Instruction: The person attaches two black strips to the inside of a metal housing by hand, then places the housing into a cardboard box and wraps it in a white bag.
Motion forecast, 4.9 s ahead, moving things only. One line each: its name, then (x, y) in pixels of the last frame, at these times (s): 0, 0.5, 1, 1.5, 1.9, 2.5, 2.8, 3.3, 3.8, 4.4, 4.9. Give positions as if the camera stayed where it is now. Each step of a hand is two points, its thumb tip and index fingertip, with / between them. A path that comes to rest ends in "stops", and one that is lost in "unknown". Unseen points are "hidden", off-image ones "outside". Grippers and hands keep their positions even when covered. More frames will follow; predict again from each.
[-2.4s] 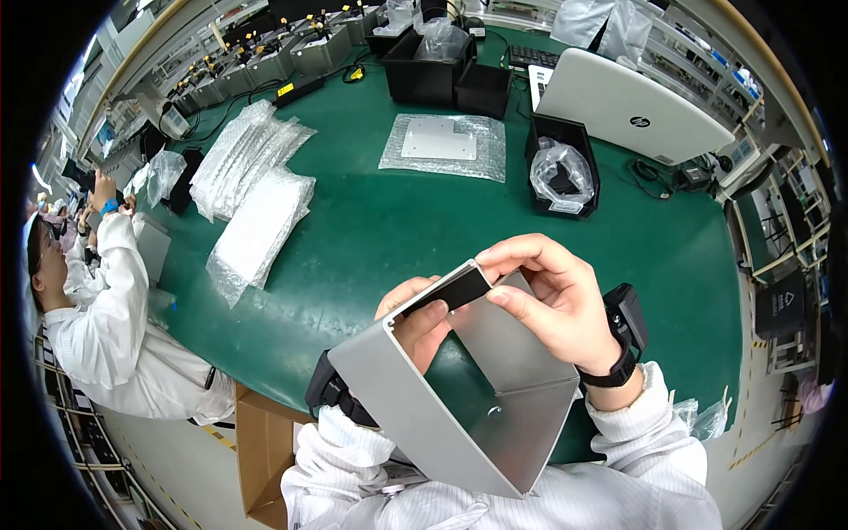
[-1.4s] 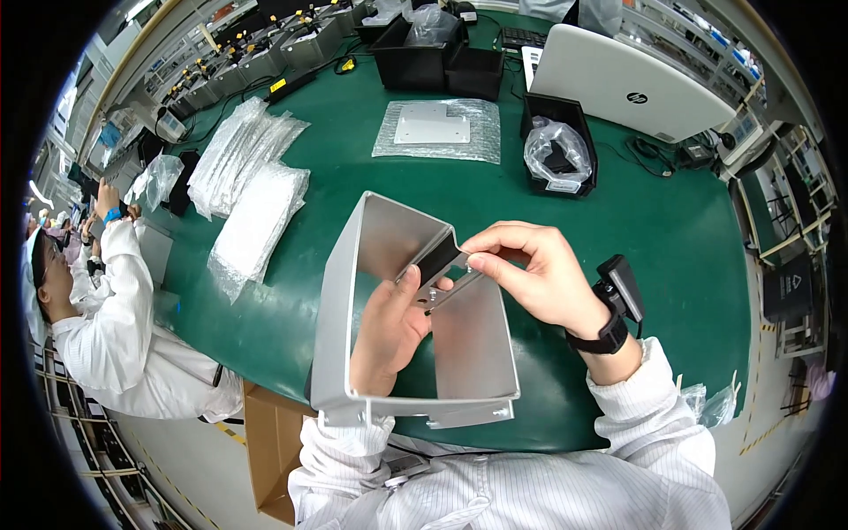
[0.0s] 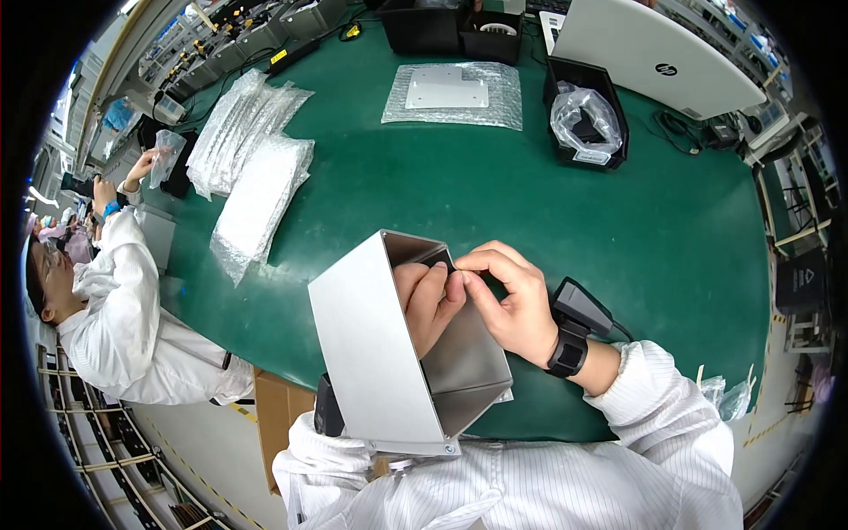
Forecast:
silver metal housing: (404, 347) (402, 337) (402, 337) (405, 335) (405, 339) (402, 343) (403, 346) (401, 343) (407, 354) (424, 342) (399, 353)
black adhesive strip: (435, 261) (434, 259) (432, 260) (432, 258) (431, 256) (432, 262) (431, 262) (430, 277) (432, 273) (424, 279) (418, 284)
left hand: (454, 273)/(443, 266) (444, 268)/(439, 263) (441, 272)/(440, 263) (446, 272)/(442, 268) (441, 269)/(434, 263) (447, 272)/(438, 270) (438, 270)/(431, 267) (446, 277)/(430, 264) (438, 280)/(432, 284) (423, 309)/(405, 294) (435, 296)/(409, 277)
right hand: (468, 276)/(462, 264) (465, 276)/(459, 265) (462, 274)/(458, 265) (460, 273)/(454, 264) (458, 274)/(453, 265) (459, 275)/(454, 269) (458, 275)/(453, 269) (461, 276)/(455, 267) (452, 291)/(451, 279) (457, 289)/(461, 279) (452, 295)/(450, 280)

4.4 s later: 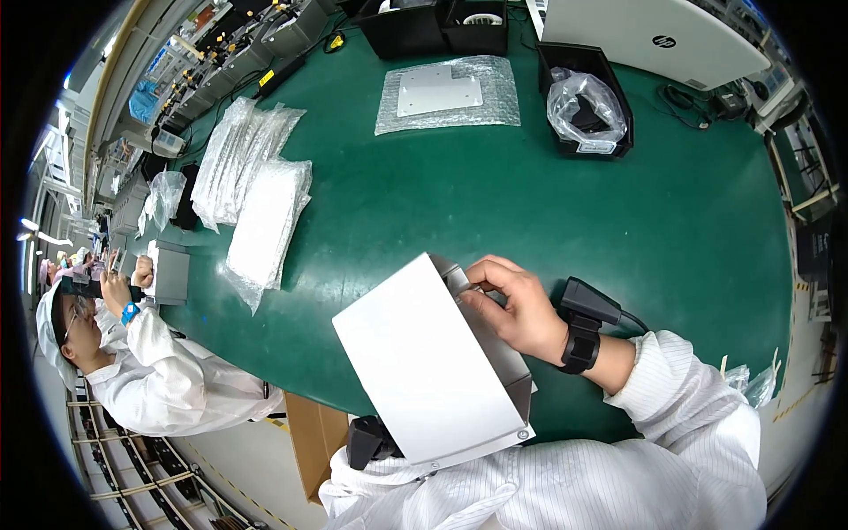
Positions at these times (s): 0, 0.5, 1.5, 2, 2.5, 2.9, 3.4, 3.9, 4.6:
silver metal housing: (435, 360) (411, 373) (417, 379) (420, 380) (418, 384) (418, 382) (420, 381) (411, 385) (409, 386)
black adhesive strip: (429, 298) (424, 303) (424, 309) (421, 309) (410, 316) (413, 318) (402, 328) stops
left hand: (429, 330)/(411, 316) (443, 312)/(413, 297) (440, 312)/(424, 314) (429, 313)/(423, 315) (401, 329)/(390, 328) (383, 347)/(369, 340) (389, 363)/(369, 342) (398, 348)/(397, 330) (395, 341)/(398, 325)
right hand: (464, 302)/(467, 292) (460, 309)/(456, 295) (457, 316)/(453, 301) (452, 318)/(452, 305) (450, 316)/(454, 307) (451, 316)/(454, 305) (445, 318)/(449, 307) stops

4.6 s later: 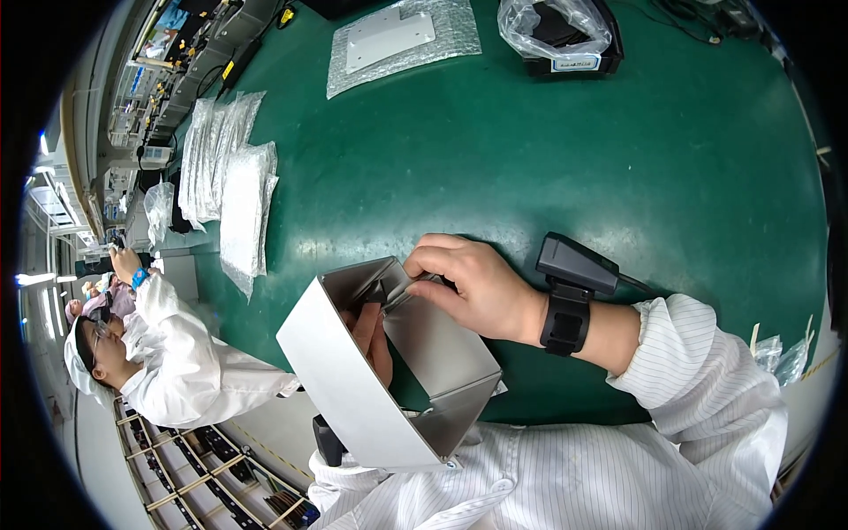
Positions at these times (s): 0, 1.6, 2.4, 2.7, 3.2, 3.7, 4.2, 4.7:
silver metal housing: (386, 366) (518, 244) (543, 235) (526, 243) (524, 228) (519, 214) (440, 329) (440, 329)
left hand: (374, 316)/(371, 300) (418, 280)/(383, 253) (447, 259)/(409, 242) (440, 252)/(403, 230) (436, 313)/(415, 285) (313, 358)/(337, 374) (350, 506)/(355, 477) (248, 509)/(238, 483)
right hand: (412, 289)/(416, 278) (457, 210)/(451, 179) (453, 281)/(445, 256) (448, 372)/(474, 367) (469, 259)/(451, 216) (517, 143)/(503, 144) outside/(327, 525) outside

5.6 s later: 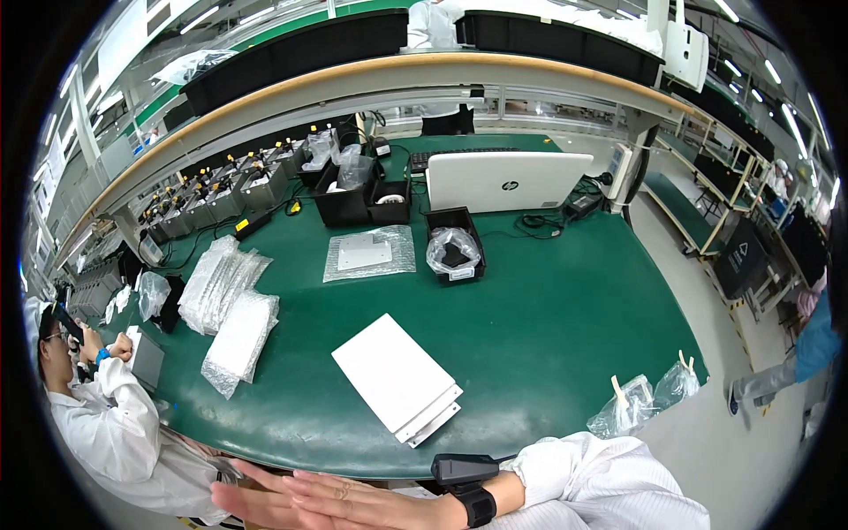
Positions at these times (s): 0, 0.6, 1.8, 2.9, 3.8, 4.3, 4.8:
silver metal housing: (395, 379) (395, 379) (395, 379) (404, 381) (396, 365) (361, 370) (335, 379)
left hand: outside (310, 460)/(285, 452) (315, 449)/(300, 437) (373, 373)/(367, 351) (368, 351)/(368, 341) (242, 338)/(249, 327) (164, 341)/(165, 327)
right hand: outside/(291, 499) (688, 414)/(685, 401) (554, 412)/(555, 413) (602, 379)/(590, 377) (450, 263)/(454, 263) (441, 255)/(447, 257) (455, 235)/(455, 235)

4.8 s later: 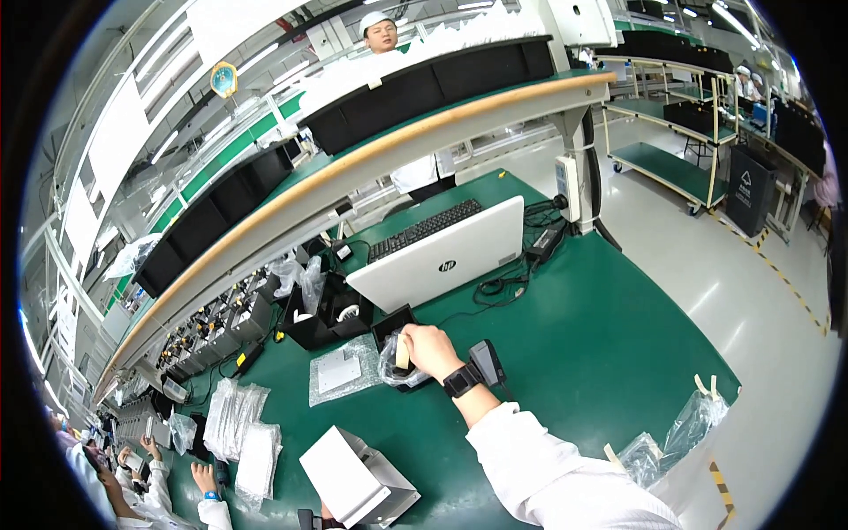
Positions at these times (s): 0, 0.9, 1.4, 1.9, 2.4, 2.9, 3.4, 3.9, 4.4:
silver metal housing: (355, 478) (364, 467) (383, 454) (309, 471) stops
black adhesive strip: (403, 351) (350, 351) (323, 399) (281, 414) (254, 404) (253, 407) (253, 408) (257, 406) (259, 413)
left hand: (199, 470)/(197, 458) (339, 463)/(343, 450) (336, 451)/(335, 435) (281, 430)/(278, 425) (276, 439)/(273, 434) (278, 439)/(275, 436) (279, 442)/(278, 439) stops
right hand: (405, 337)/(407, 336) (353, 341)/(350, 340) (328, 385)/(322, 380) (296, 411)/(287, 405) (292, 433)/(275, 430) (296, 435)/(270, 428) (298, 438)/(270, 432) (299, 446)/(270, 434) (295, 440)/(271, 434)

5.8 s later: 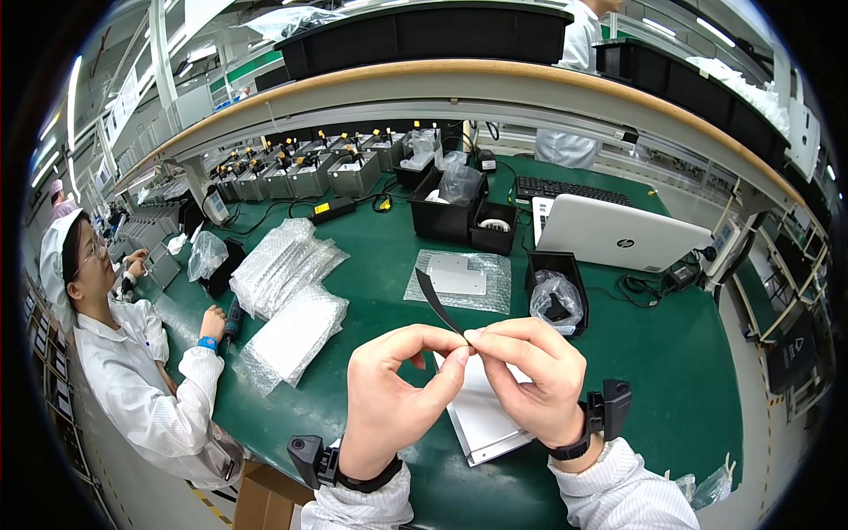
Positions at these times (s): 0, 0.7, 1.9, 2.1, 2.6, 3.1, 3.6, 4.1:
black adhesive strip: (436, 303) (442, 292) (443, 293) (445, 292) (446, 293) (461, 285) (452, 291) (459, 284)

